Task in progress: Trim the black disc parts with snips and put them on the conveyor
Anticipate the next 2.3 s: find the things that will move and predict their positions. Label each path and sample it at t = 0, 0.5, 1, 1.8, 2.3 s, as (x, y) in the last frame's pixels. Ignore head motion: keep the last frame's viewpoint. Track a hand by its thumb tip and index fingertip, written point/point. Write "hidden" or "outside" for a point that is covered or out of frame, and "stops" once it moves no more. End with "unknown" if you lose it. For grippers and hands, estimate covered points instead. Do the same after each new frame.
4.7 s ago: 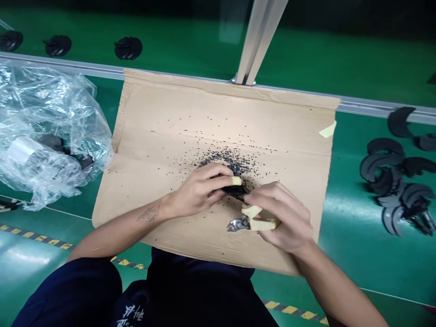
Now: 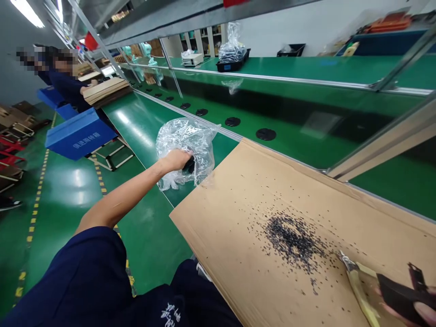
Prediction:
black plastic disc: (189, 165) (184, 165) (227, 186) (303, 256) (298, 254)
left hand: (184, 159)/(188, 156) (184, 160)/(186, 158) (231, 187)/(227, 176) (300, 252)/(325, 244) (306, 253)/(323, 250)

